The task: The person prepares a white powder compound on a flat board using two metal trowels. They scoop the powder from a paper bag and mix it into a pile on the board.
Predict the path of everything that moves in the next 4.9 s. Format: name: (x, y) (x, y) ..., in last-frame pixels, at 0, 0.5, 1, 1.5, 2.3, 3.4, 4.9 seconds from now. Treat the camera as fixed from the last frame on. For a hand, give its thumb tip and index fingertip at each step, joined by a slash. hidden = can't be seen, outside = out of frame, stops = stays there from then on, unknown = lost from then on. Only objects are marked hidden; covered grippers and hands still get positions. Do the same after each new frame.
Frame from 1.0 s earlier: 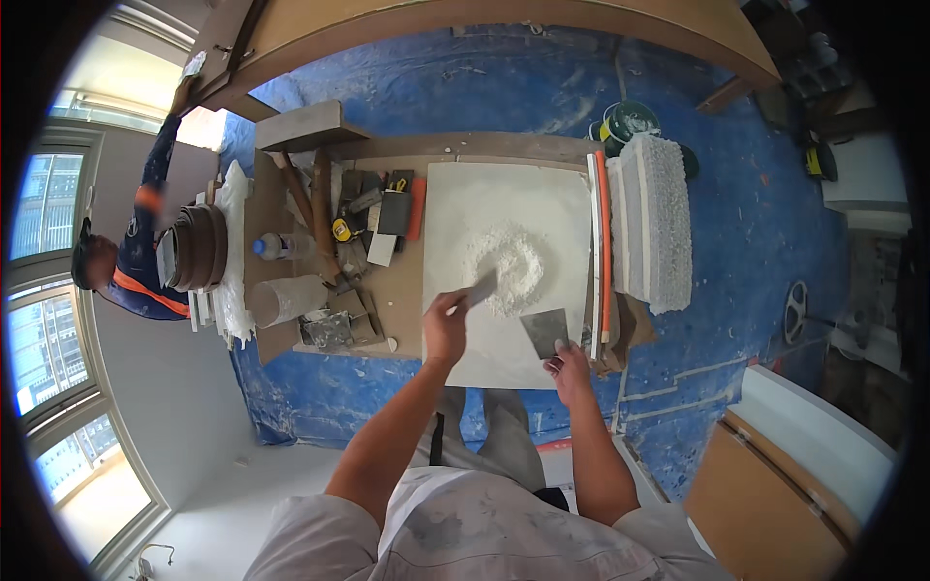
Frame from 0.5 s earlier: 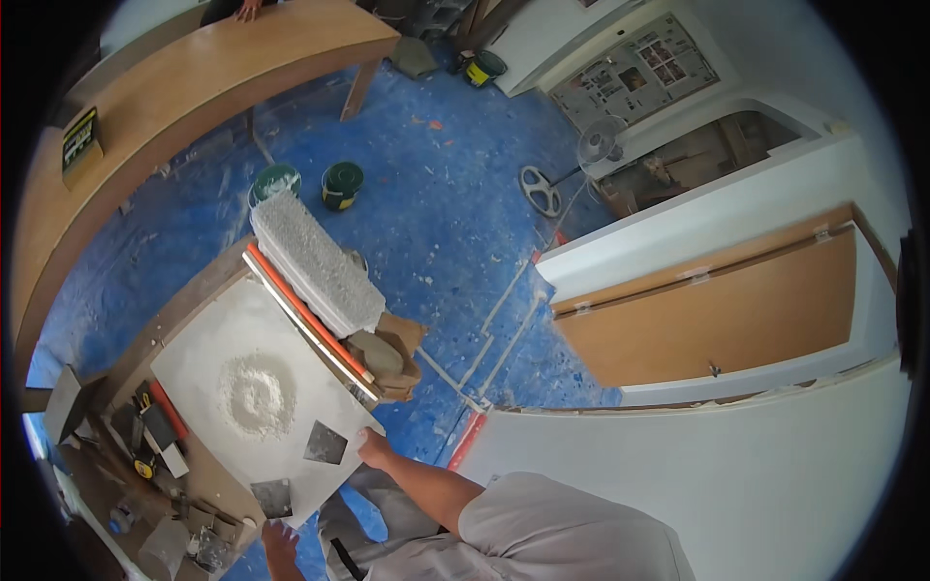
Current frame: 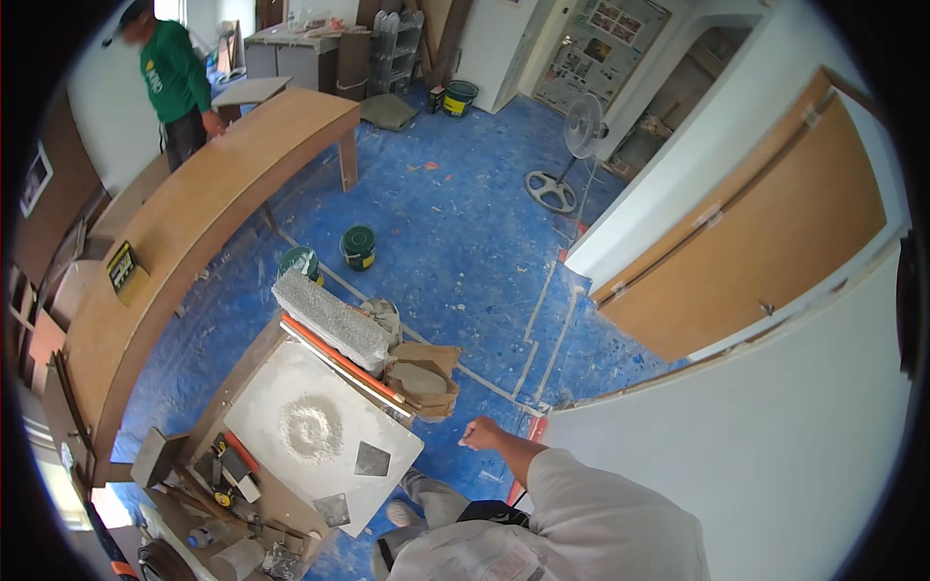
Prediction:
left hand: (354, 580)/outside (359, 560)/(368, 568) (424, 455)/(429, 467) (441, 332)/(443, 343) (475, 220)/(473, 223) (535, 177)/(536, 179) (558, 183)/(566, 191)
right hand: (460, 444)/(466, 442) (559, 463)/(559, 465) (585, 406)/(582, 408) (600, 354)/(595, 353) (606, 247)/(606, 248) (596, 129)/(598, 129) (585, 89)/(583, 86)

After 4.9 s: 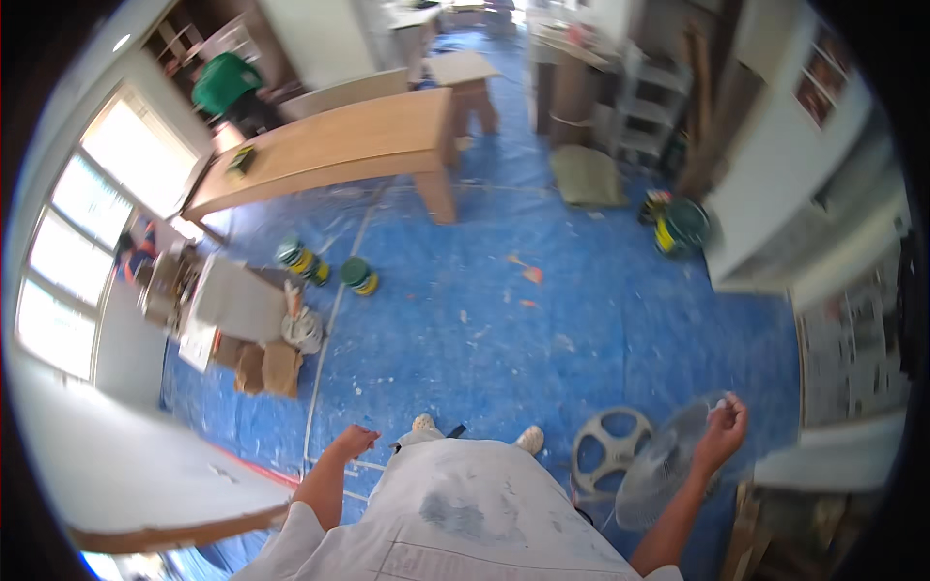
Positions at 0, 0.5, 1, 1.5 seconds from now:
left hand: (380, 433)/(371, 448) (324, 479)/(327, 493) (336, 519)/(345, 528) (313, 496)/(316, 500)
right hand: (720, 406)/(725, 396) (399, 336)/(395, 330) (421, 318)/(420, 319) (251, 307)/(248, 311)

